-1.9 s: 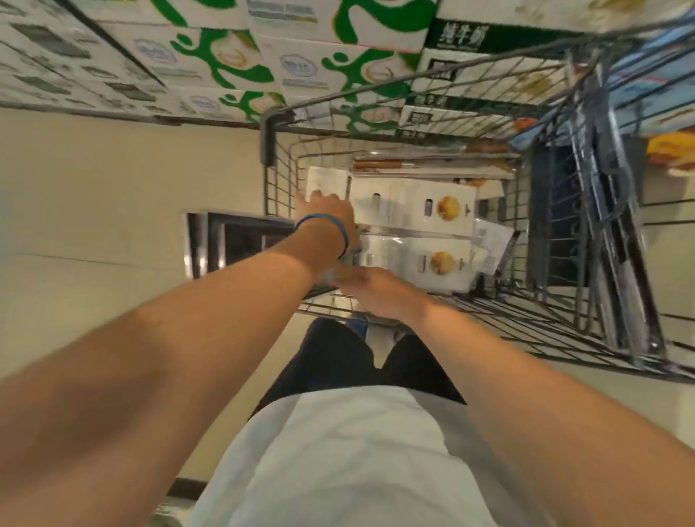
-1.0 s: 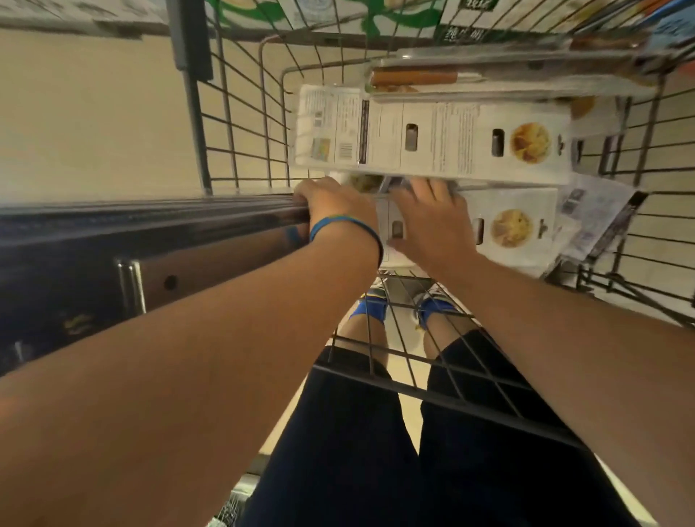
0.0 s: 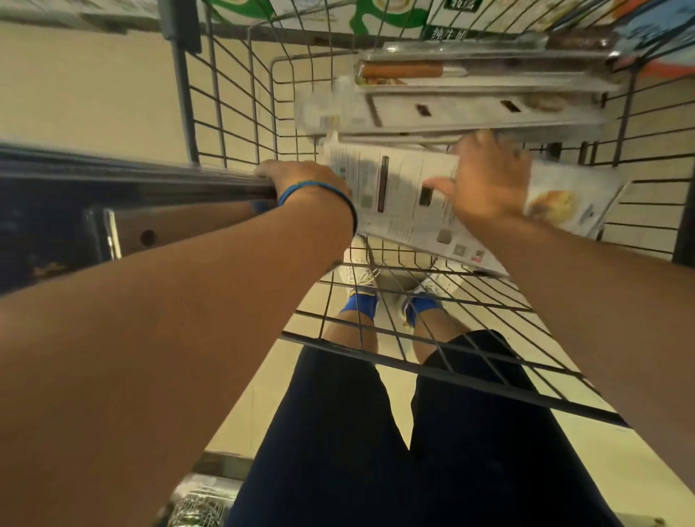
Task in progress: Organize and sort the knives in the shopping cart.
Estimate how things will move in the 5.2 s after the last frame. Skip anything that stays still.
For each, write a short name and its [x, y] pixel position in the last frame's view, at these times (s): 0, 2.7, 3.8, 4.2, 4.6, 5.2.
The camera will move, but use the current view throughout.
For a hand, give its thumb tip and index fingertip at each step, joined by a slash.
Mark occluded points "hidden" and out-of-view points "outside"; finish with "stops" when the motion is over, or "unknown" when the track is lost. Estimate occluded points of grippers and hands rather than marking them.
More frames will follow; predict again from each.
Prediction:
white and yellow knife pack: [467, 206] [377, 103] [465, 68] [488, 69] stops
stack of black cleaver packs: [136, 217] [183, 288] stops
left hand: [316, 197]/[306, 191] [437, 232]/[405, 170] [398, 111]/[404, 134] [387, 208]/[388, 206] [400, 221]/[398, 221] [393, 233]/[388, 232]
right hand: [427, 174]/[464, 145] [459, 155]/[460, 138] [518, 60]/[497, 66] [458, 152]/[460, 156] [411, 171]/[424, 131] [441, 245]/[452, 250]

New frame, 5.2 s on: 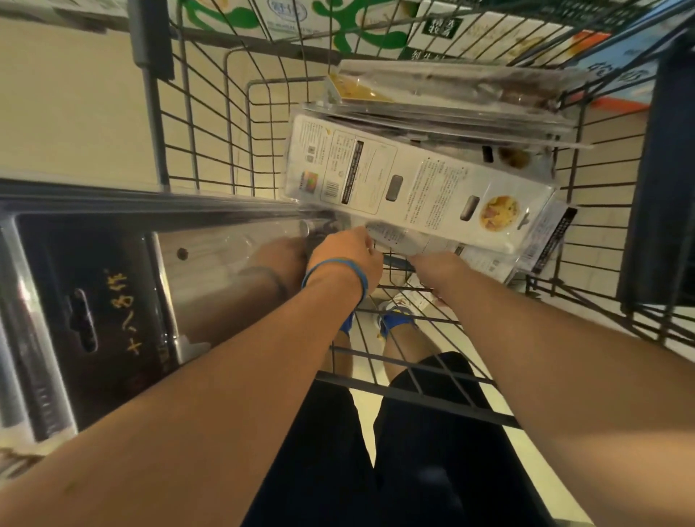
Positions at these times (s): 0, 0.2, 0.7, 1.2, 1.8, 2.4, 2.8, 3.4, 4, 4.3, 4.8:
black-carded steel cleaver pack: [418, 185] [417, 180] [429, 197] [402, 135] hidden hidden hidden hidden outside outside outside
left hand: [371, 242]/[366, 241] [367, 240]/[366, 244] [364, 244]/[366, 256] [406, 256]/[381, 230] unknown
right hand: [418, 256]/[428, 261] [420, 223]/[413, 183] [405, 214]/[399, 178] [470, 192]/[498, 232] unknown

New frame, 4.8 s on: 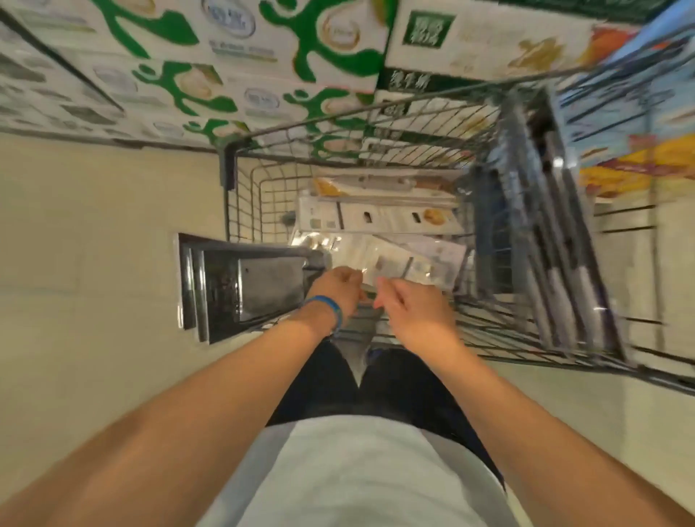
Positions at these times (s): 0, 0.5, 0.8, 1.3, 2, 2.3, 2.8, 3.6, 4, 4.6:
black-carded steel cleaver pack: [364, 259] [371, 259] [374, 258] [391, 257] [351, 253] [387, 196] [401, 162] [588, 118] outside outside
stack of black cleaver packs: [248, 286] [248, 286] [248, 286] [203, 258] [224, 284] stops
left hand: [356, 274]/[359, 283] [349, 288]/[343, 300] [351, 269]/[351, 273] [296, 263]/[282, 253] [322, 257]/[312, 257] [321, 275]/[315, 280] [371, 209]/[349, 198] outside/[595, 78] unknown
right hand: [380, 273]/[378, 300] [375, 292]/[381, 246] [373, 268]/[381, 237] [396, 277]/[402, 236] [389, 253]/[389, 263] [390, 273]/[382, 265] [445, 249]/[428, 223] outside/[690, 265] outside outside

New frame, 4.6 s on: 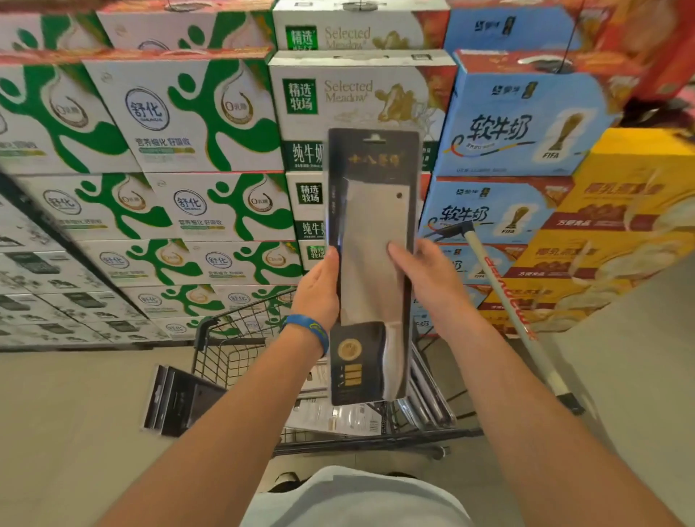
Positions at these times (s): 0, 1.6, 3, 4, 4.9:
black-carded steel cleaver pack: [371, 266] [416, 337] hidden hidden hidden
stack of black cleaver packs: [182, 400] [182, 400] [182, 400] [182, 400] [169, 422]
left hand: [333, 247]/[356, 253] [364, 386]/[358, 398] [272, 420]/[260, 440] [277, 422]/[262, 443] [242, 420]/[246, 405]
right hand: [390, 251]/[388, 253] [434, 361]/[435, 364] [311, 423]/[319, 407] [322, 432]/[326, 402] [326, 434]/[326, 405]

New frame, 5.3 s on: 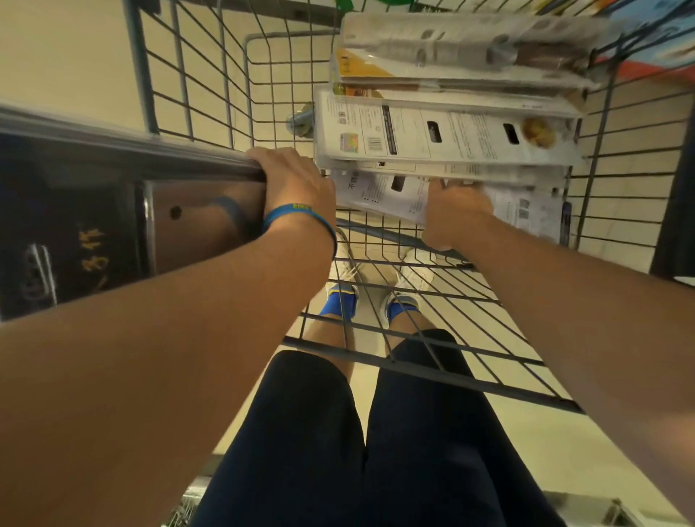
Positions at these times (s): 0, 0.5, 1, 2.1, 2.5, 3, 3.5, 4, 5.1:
yellow-carded cleaver pack: [451, 204] [410, 222] [447, 102] hidden hidden hidden outside outside hidden
black-carded steel cleaver pack: [445, 133] [445, 133] [445, 133] [445, 133] [445, 133] [445, 133] [445, 133] [445, 133] [452, 164]
stack of black cleaver packs: [130, 217] [121, 198] [173, 223] stops
left hand: [310, 197]/[304, 167] [298, 196]/[285, 171] [372, 210]/[357, 195] unknown
right hand: [436, 235]/[445, 183] [453, 229]/[454, 235] [518, 218]/[488, 196] unknown

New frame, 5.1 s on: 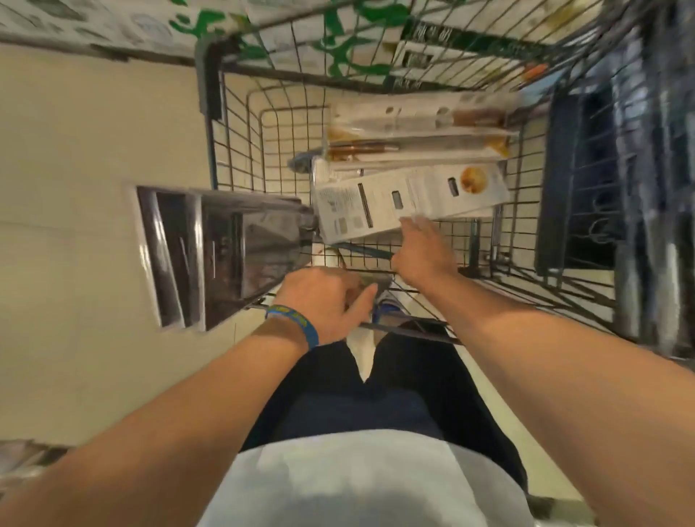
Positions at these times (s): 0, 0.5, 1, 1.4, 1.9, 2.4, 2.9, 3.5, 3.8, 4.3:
black-carded steel cleaver pack: [410, 199] [419, 176] [406, 162] [394, 139] [480, 136] [447, 166] [422, 189] [424, 185] [429, 182] [618, 20]
left hand: [375, 286]/[345, 304] [377, 274]/[344, 286] [376, 277]/[348, 288] [375, 276]/[352, 288] [374, 275]/[352, 287] [377, 276]/[350, 289] [380, 274]/[351, 288] [380, 273]/[352, 285] [377, 275]/[348, 289] [406, 225]/[357, 205]
right hand: [398, 253]/[397, 218] [378, 200]/[364, 164] [373, 146]/[396, 155] [379, 89]/[399, 107] [491, 88]/[468, 122] unknown

